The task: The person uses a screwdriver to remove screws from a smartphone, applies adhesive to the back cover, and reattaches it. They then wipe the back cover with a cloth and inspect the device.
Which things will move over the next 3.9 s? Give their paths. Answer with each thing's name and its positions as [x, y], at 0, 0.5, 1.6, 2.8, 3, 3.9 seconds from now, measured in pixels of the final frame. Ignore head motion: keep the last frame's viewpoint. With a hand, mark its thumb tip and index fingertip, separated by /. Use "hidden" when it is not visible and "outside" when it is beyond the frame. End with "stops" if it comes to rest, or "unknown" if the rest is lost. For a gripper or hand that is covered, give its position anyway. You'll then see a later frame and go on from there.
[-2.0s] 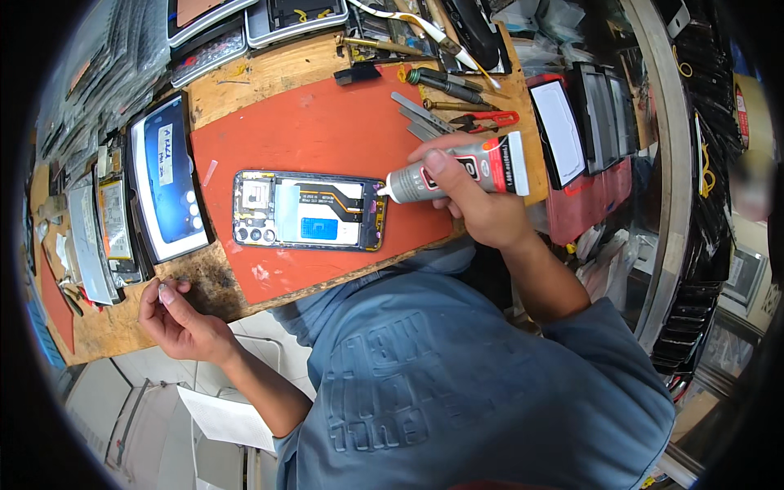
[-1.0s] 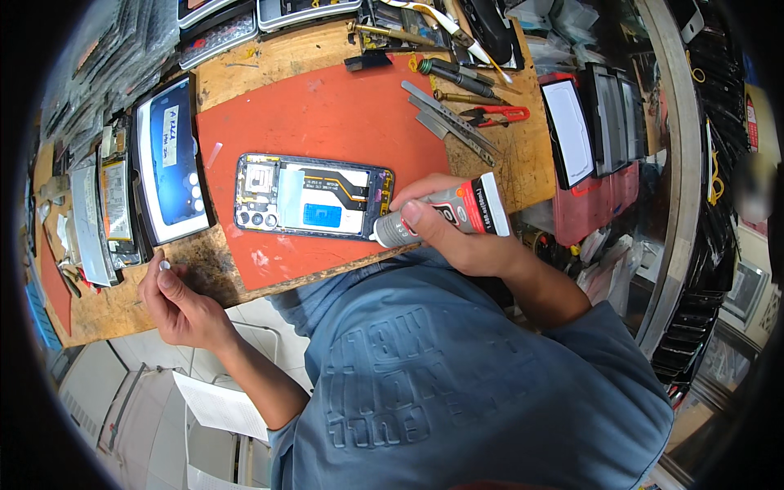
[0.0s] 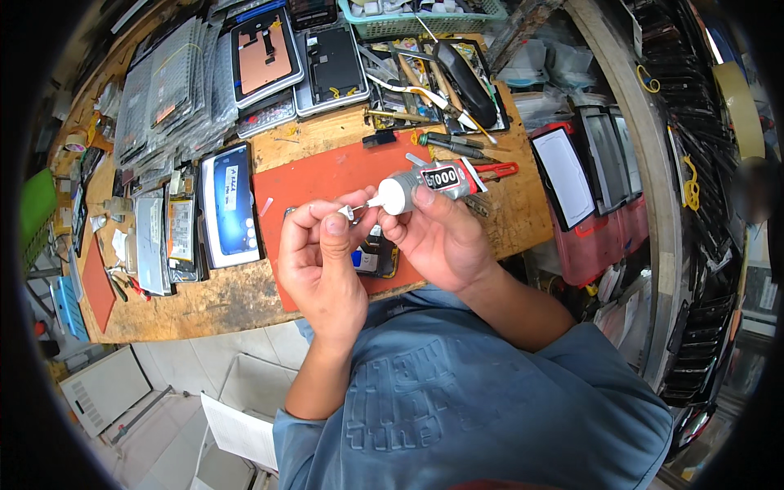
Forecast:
small white glue cap: [347, 213] [348, 223] [358, 225] hidden hidden hidden
blue phone back cover with label: [232, 203] [232, 203] [232, 203] [236, 193] [226, 191] [253, 178]
left hand: [330, 217]/[336, 208] [328, 221]/[336, 218] [349, 222]/[351, 226] [234, 210]/[216, 207] [220, 221]/[221, 213] [298, 207]/[301, 206]
right hand: [422, 188]/[391, 182] [430, 196]/[389, 185] [392, 232]/[382, 191] [360, 158]/[346, 163] [327, 154]/[315, 168] [387, 141]/[362, 149]

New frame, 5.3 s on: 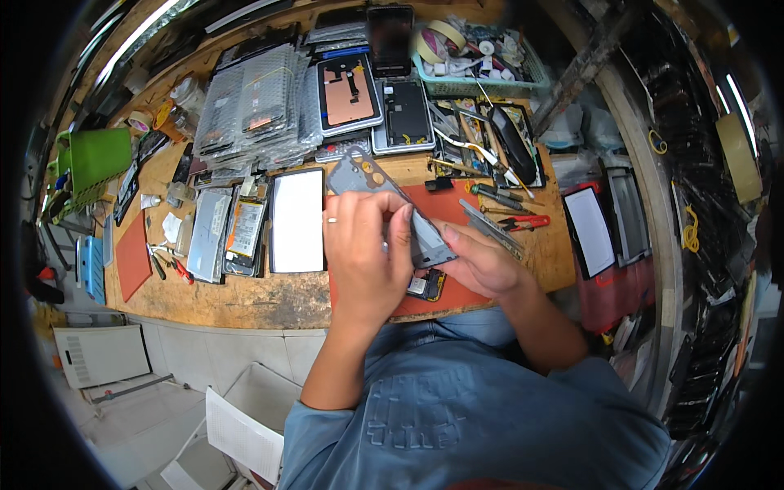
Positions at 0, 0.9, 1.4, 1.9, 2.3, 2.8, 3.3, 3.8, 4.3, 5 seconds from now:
blue phone back cover with label: [390, 206] [393, 263] stops
left hand: [403, 209]/[394, 207] [236, 242]/[242, 235] [352, 286]/[346, 271] [347, 286]/[346, 272] [325, 287]/[327, 274] [325, 286]/[327, 273] [317, 281]/[320, 270] [311, 280]/[313, 271] [252, 332]/[249, 323] [400, 324]/[399, 318]
right hand: [446, 229]/[398, 225] [439, 298]/[432, 258] [433, 304]/[422, 266] [433, 303]/[423, 267] [431, 303]/[423, 268] [430, 303]/[423, 266] [489, 240]/[494, 225] [512, 267]/[517, 261] [503, 257]/[504, 266] [523, 219]/[522, 228]

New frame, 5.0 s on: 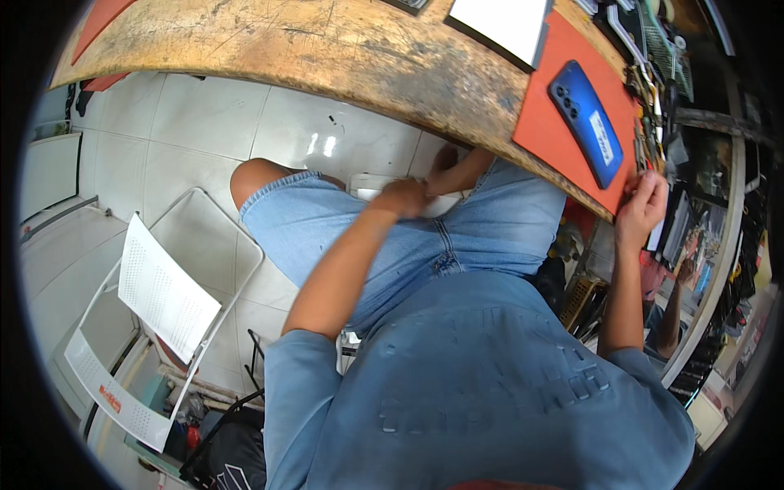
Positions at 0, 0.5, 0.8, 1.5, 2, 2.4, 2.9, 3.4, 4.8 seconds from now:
left hand: [424, 197]/[421, 189] [458, 240]/[456, 228] [437, 314]/[437, 311] [378, 269]/[374, 252] [331, 199]/[327, 186] [306, 200]/[304, 188] [245, 173]/[250, 166] [278, 167]/[281, 163] [419, 260]/[418, 254]
right hand: [648, 172]/[637, 177] [643, 206]/[634, 212] [650, 205]/[646, 211] [642, 145]/[639, 151] [649, 158]/[643, 159] [648, 154]/[643, 157] [645, 148]/[640, 151] [650, 152]/[645, 156] [621, 199]/[622, 205]

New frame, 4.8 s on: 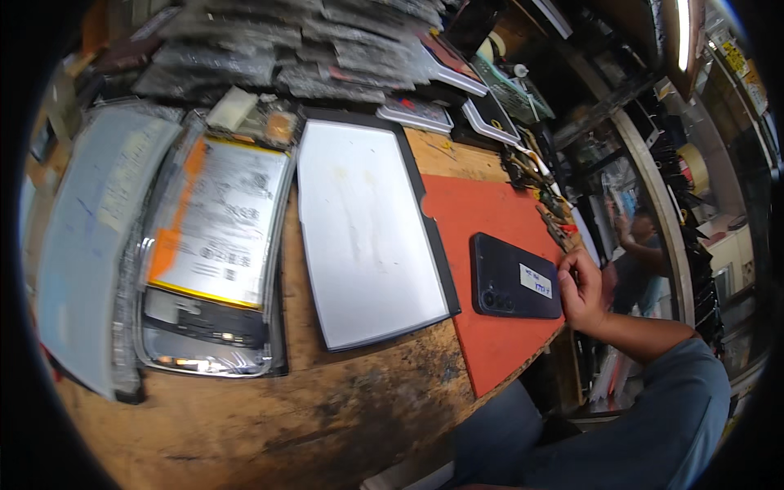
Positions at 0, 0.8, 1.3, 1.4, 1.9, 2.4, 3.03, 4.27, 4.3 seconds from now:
blue phone back cover with label: [517, 278] [517, 278] [517, 278] [517, 278] [514, 284] [509, 203] [494, 206] stops
left hand: [408, 420]/[402, 416] [382, 395]/[372, 388] [336, 391]/[325, 386] [353, 422]/[345, 418] [438, 428]/[433, 426] [455, 333]/[452, 320] [468, 287]/[428, 255] [457, 307]/[459, 278] [456, 306]/[459, 275]
right hand: [561, 274]/[565, 276] [537, 297]/[546, 292] [536, 299]/[548, 273] [534, 301]/[546, 265] [530, 327]/[538, 279] [530, 259]/[534, 211] [513, 258]/[521, 207] stops

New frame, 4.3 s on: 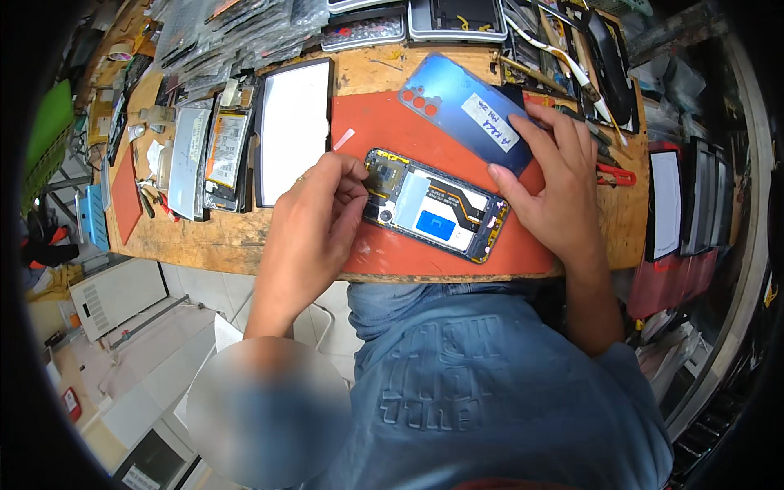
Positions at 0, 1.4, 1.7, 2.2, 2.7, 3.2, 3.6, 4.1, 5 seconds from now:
blue phone back cover with label: [470, 114] [469, 112] [469, 112] [469, 112] [465, 112] [439, 150] [419, 201] stops
left hand: [357, 199]/[355, 177] [359, 237]/[366, 204] [354, 234]/[358, 204] [354, 220]/[360, 199] [312, 212]/[314, 205] [318, 222]/[319, 213] [344, 225]/[344, 200] [356, 232]/[361, 202] [361, 235]/[376, 202]

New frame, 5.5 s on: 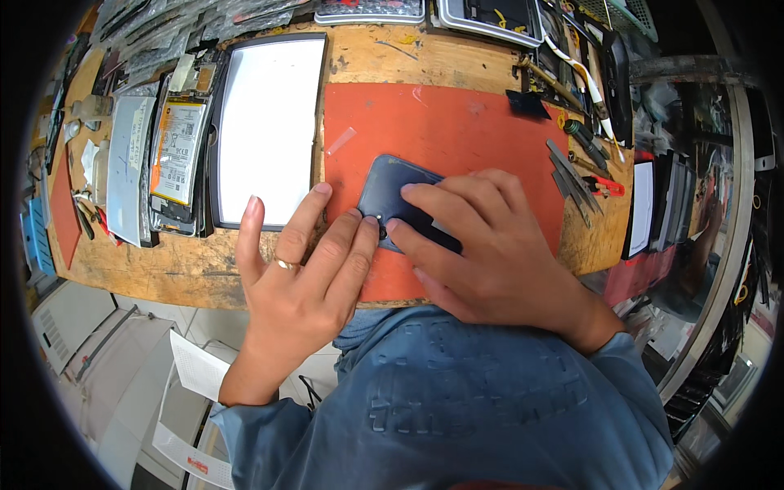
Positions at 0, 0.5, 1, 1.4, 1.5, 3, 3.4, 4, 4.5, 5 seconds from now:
blue phone back cover with label: [429, 214] [431, 214] [437, 215] [439, 218] [437, 217] [437, 212] [514, 118] [666, 130] [635, 131] [625, 132]
left hand: [356, 250]/[363, 225] [337, 240]/[345, 228] [352, 242]/[359, 225] [317, 237]/[352, 213] [326, 239]/[356, 215] [313, 265]/[321, 246] [330, 240]/[329, 233] [352, 216]/[355, 208] [337, 216]/[338, 208] [350, 216]/[352, 210]
right hand: [433, 268]/[405, 230] [432, 266]/[396, 228] [471, 253]/[458, 197] [495, 277]/[495, 223] [495, 276]/[495, 222] [485, 265]/[495, 187] [533, 199]/[565, 123] [643, 164]/[683, 150] [625, 174]/[663, 153] [612, 182]/[653, 154]

